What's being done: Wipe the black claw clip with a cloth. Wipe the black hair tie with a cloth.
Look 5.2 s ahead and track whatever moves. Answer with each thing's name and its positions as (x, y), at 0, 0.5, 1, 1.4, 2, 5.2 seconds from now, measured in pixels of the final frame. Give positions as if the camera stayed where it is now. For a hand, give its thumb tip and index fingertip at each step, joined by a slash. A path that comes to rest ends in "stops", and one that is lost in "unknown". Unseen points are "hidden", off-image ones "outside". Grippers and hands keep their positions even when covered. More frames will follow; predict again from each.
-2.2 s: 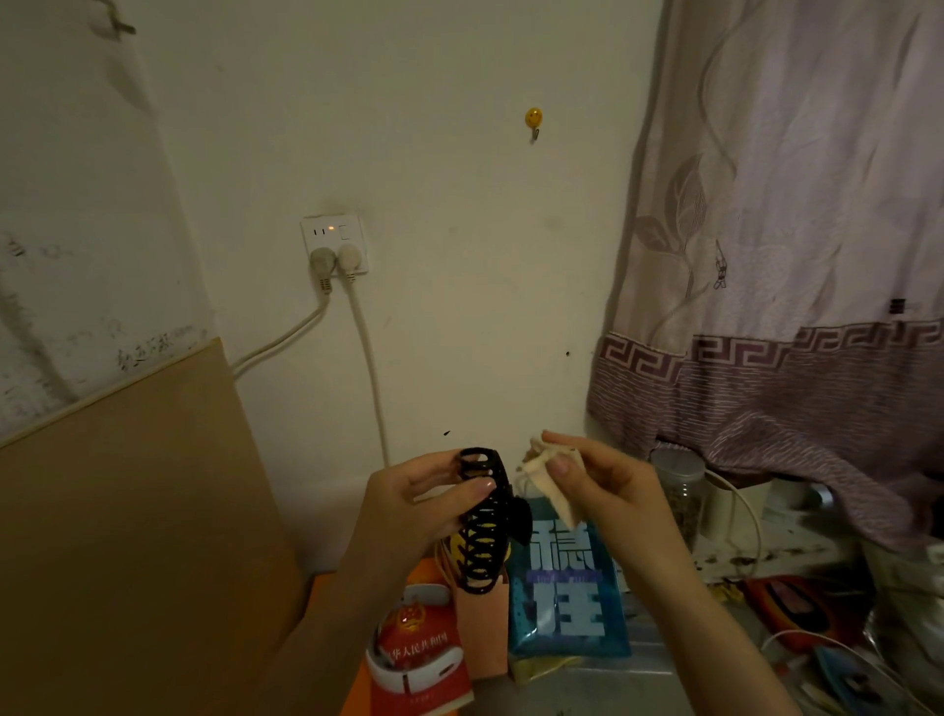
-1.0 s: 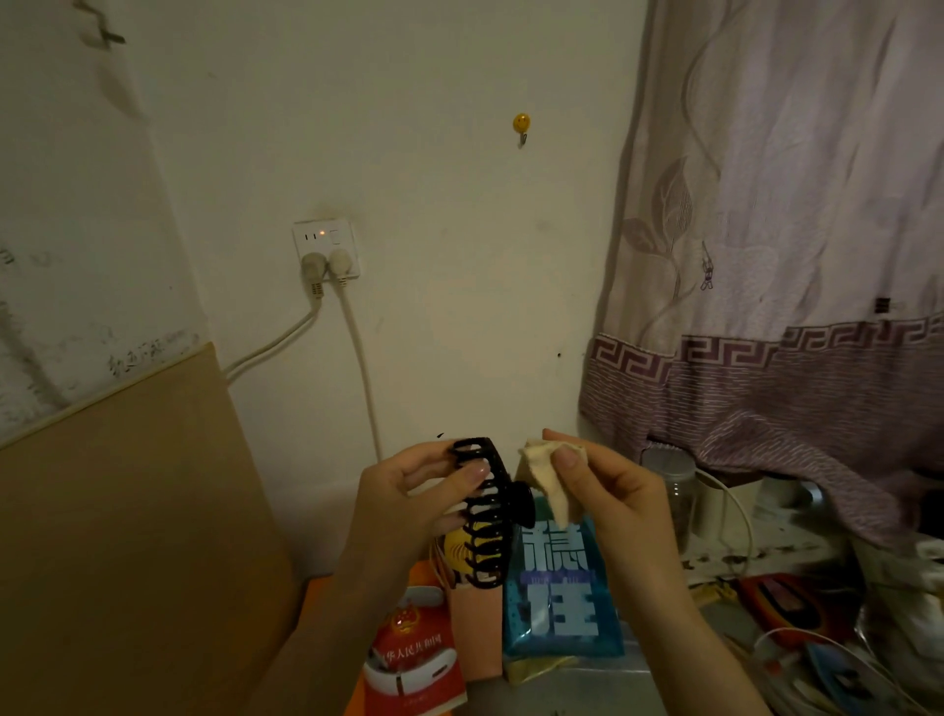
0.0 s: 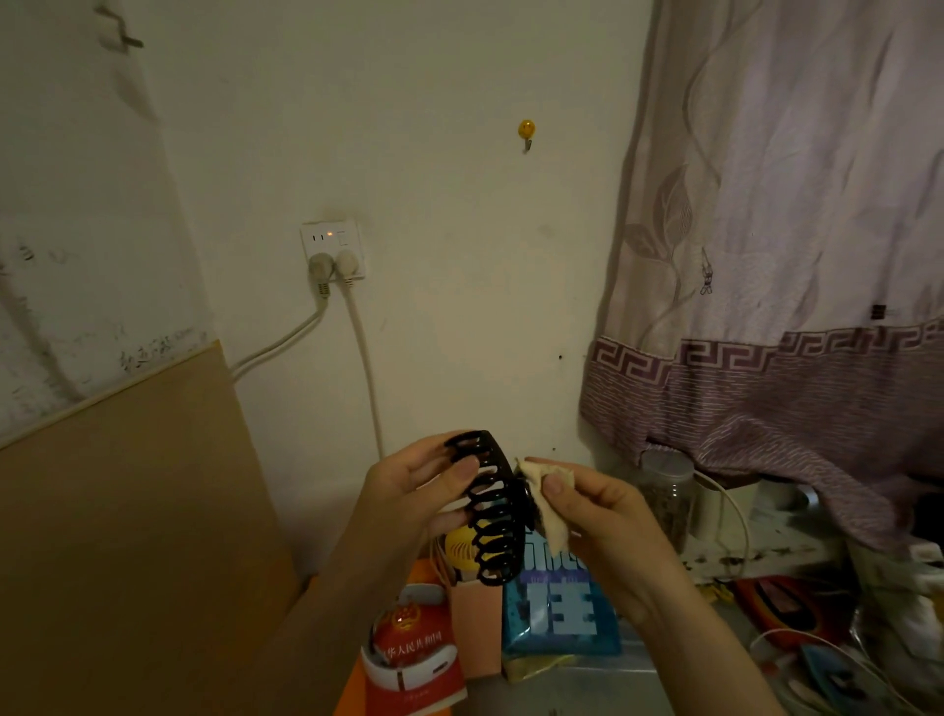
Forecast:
large black claw clip: (496, 508) (498, 517) (492, 496) (522, 514) (670, 675) hidden
small cream cloth: (547, 497) (549, 508) (551, 524) (605, 564) outside outside
left hand: (474, 466)/(485, 439) (479, 472)/(482, 436) (466, 466)/(457, 450) (489, 482)/(487, 468) (640, 631)/(630, 625) outside
right hand: (546, 485)/(519, 471) (537, 494)/(513, 481) (554, 507)/(536, 486) (605, 542)/(591, 527) (749, 705)/(724, 708) outside

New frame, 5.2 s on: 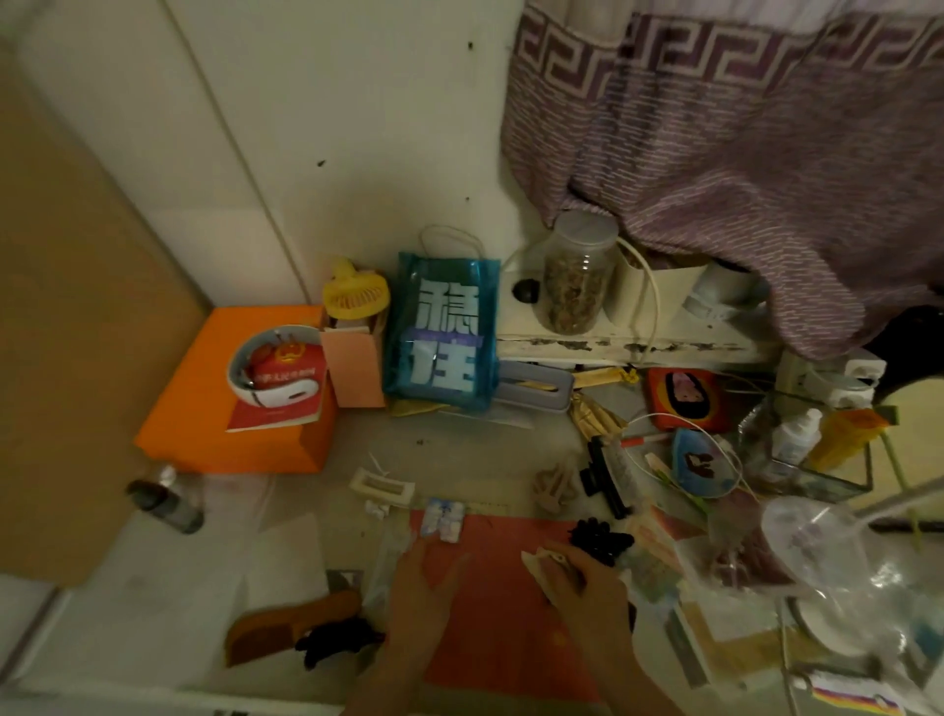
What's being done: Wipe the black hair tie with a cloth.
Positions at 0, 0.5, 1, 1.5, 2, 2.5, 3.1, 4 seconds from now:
small cream cloth: (543, 568) (407, 573) (381, 619) (390, 639) (397, 659) (376, 575) (313, 441) (325, 340)
black flower-shaped hair tie clip: (339, 639) (339, 639) (339, 639) (348, 638) (344, 630) (318, 548) (241, 424) (208, 318)
left hand: (461, 555)/(440, 534) (334, 559)/(325, 527) (322, 622)/(322, 582) (344, 647)/(353, 602) (337, 629)/(343, 594) (304, 562)/(310, 518) (247, 443)/(223, 383) (140, 295)/(153, 266)
right hand: (540, 557)/(538, 548) (412, 567)/(412, 559) (383, 609)/(385, 600) (396, 628)/(387, 636) (403, 644)/(398, 643) (389, 555)/(372, 556) (307, 418)/(306, 413) (322, 312)/(323, 297)

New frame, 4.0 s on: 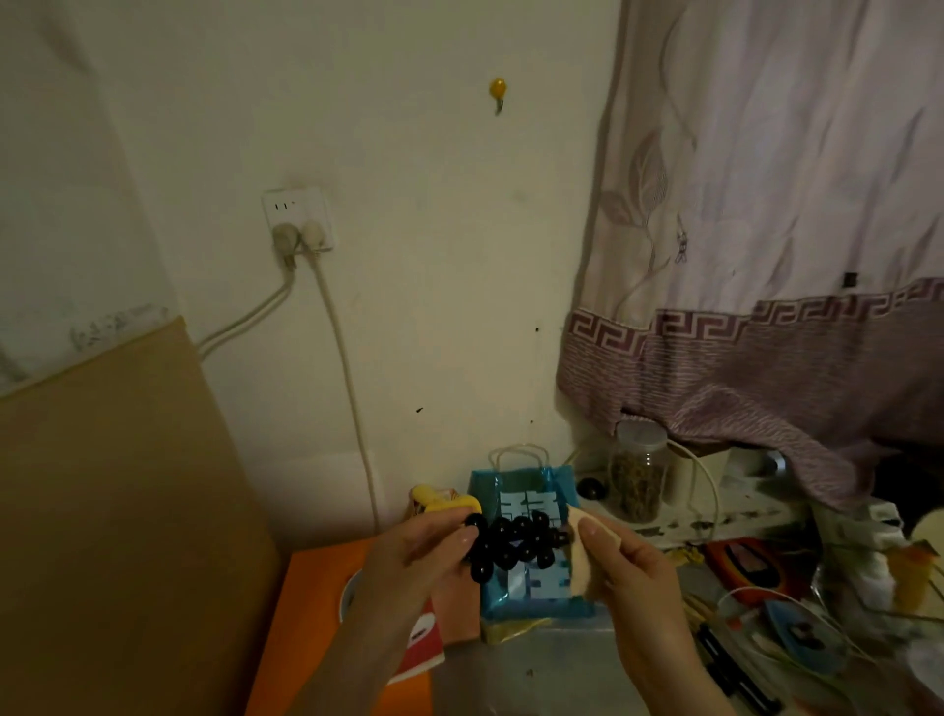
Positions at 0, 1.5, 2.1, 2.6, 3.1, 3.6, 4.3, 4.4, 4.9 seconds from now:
small cream cloth: (584, 548) (532, 437) (515, 377) (559, 409) (533, 468) (544, 466) (521, 431) (535, 411) (555, 457)
black flower-shaped hair tie clip: (516, 543) (500, 458) (513, 416) (489, 428) (517, 509) (511, 497) (507, 452) (512, 449) (506, 411)
left hand: (468, 533)/(472, 509) (470, 427)/(482, 415) (472, 369)/(492, 371) (433, 395)/(455, 397) (483, 460)/(495, 472) (481, 457)/(493, 467) (469, 415)/(488, 427) (465, 415)/(484, 425) (450, 403)/(473, 395)
right hand: (582, 526)/(569, 514) (514, 429)/(509, 410) (505, 362)/(496, 334) (547, 397)/(544, 372) (522, 457)/(514, 440) (529, 455)/(523, 436) (507, 423)/(505, 389) (526, 407)/(527, 373) (564, 439)/(545, 427)

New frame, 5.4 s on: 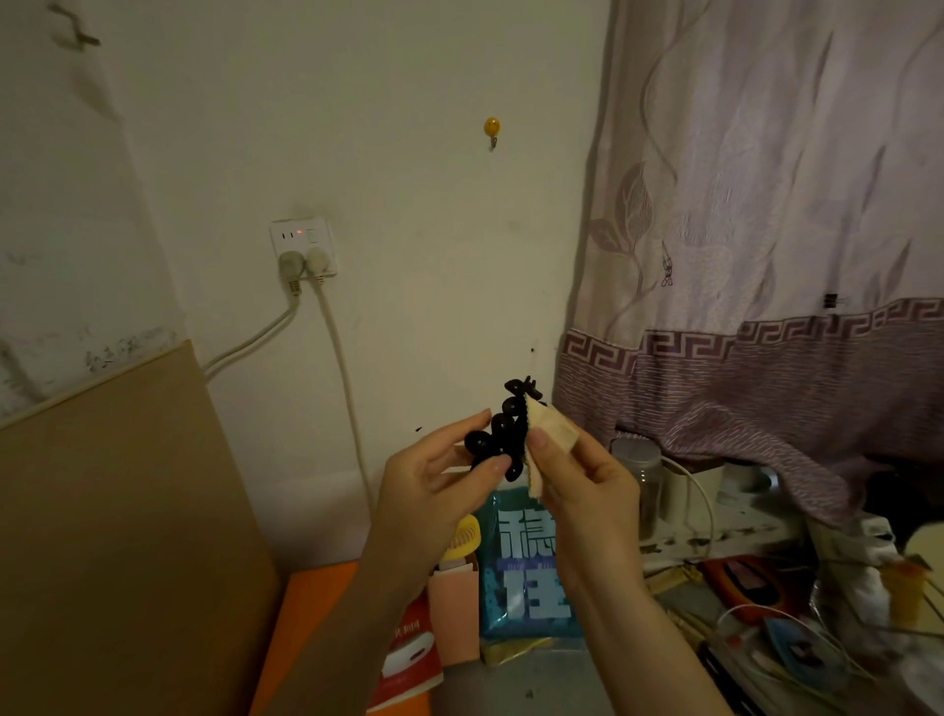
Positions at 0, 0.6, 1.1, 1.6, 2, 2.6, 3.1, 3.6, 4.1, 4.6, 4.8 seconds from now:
small cream cloth: (547, 438) (572, 460) (602, 495) (616, 529) (641, 531) (650, 553) (616, 564) (575, 541) (572, 565) (603, 565) (624, 582)
black flower-shaped hair tie clip: (506, 430) (501, 462) (515, 527) (552, 547) (568, 542) (567, 563) (537, 571) (547, 583) (533, 574) (537, 561) (531, 565)
left hand: (502, 459)/(493, 409) (491, 493)/(498, 459) (507, 560)/(518, 516) (523, 571)/(528, 533) (524, 551)/(531, 532) (521, 535)/(537, 529) (502, 534)/(513, 524) (513, 536)/(526, 525) (503, 524)/(517, 509) (504, 515)/(517, 499) (496, 519)/(508, 507)
right hand: (531, 435)/(532, 411) (565, 449)/(549, 440) (597, 476)/(584, 472) (602, 515)/(588, 503) (627, 517)/(610, 497) (640, 544)/(621, 515) (614, 568)/(601, 531) (560, 533)/(552, 512) (555, 564)/(548, 535) (583, 552)/(579, 533) (607, 561)/(601, 551)

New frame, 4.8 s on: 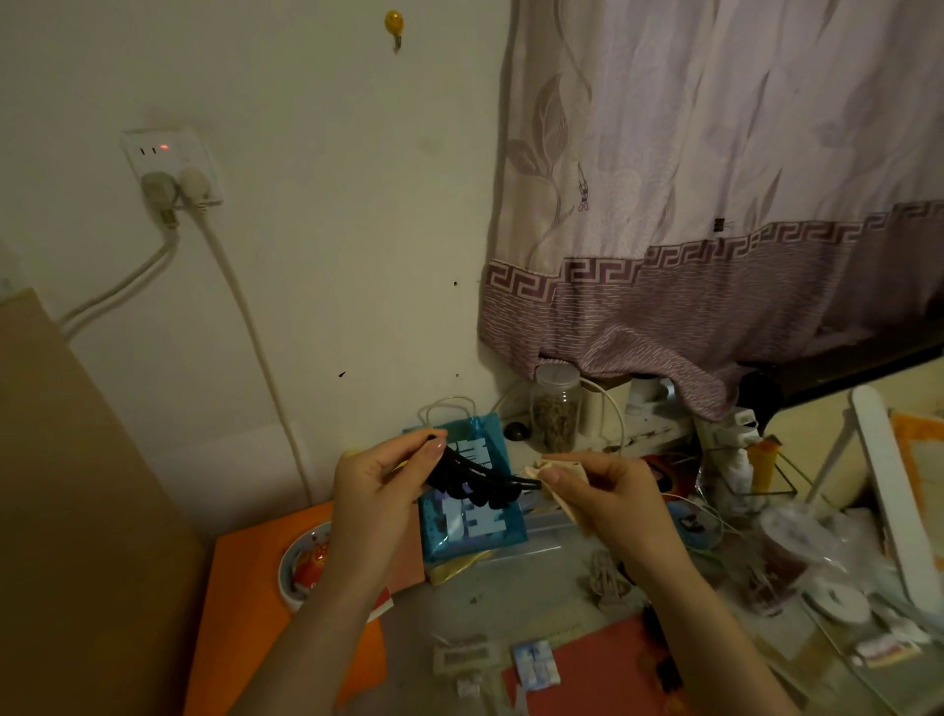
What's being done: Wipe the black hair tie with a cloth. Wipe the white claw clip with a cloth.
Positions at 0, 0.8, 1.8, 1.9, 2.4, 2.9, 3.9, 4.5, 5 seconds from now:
small cream cloth: (559, 483) (669, 523) (697, 546) (689, 544) (669, 574) (663, 568) (595, 623) (535, 672) (525, 675)
black flower-shaped hair tie clip: (475, 478) (605, 519) (623, 551) (603, 549) (575, 550) (579, 557) stops
left hand: (436, 444)/(447, 430) (574, 501)/(577, 488) (606, 547)/(597, 545) (589, 546)/(579, 545) (562, 543)/(554, 542) (577, 562)/(555, 554) (503, 661)/(461, 639) (455, 681)/(442, 632) (450, 681)/(446, 640)
right hand: (543, 468)/(537, 459) (656, 505)/(651, 502) (685, 540)/(683, 530) (678, 542)/(677, 531) (660, 566)/(657, 560) (653, 561)/(648, 553) (582, 615)/(578, 614) (526, 669)/(521, 667) (518, 669)/(514, 664)

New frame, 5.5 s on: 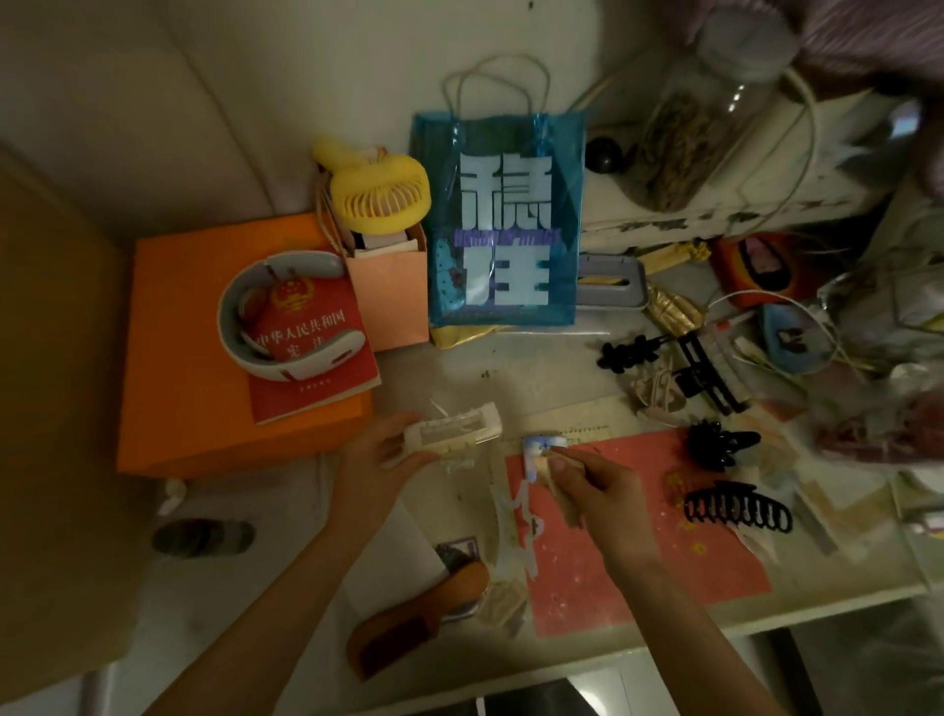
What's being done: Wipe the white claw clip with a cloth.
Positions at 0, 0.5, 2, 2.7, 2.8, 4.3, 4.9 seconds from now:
small cream cloth: (558, 480) (659, 216) hidden hidden hidden hidden hidden
white rectangular claw clip: (451, 431) (471, 204) hidden hidden hidden hidden hidden
left hand: (432, 452)/(421, 416) (419, 256)/(386, 147) unknown
right hand: (554, 462)/(551, 491) (688, 160)/(641, 143) unknown

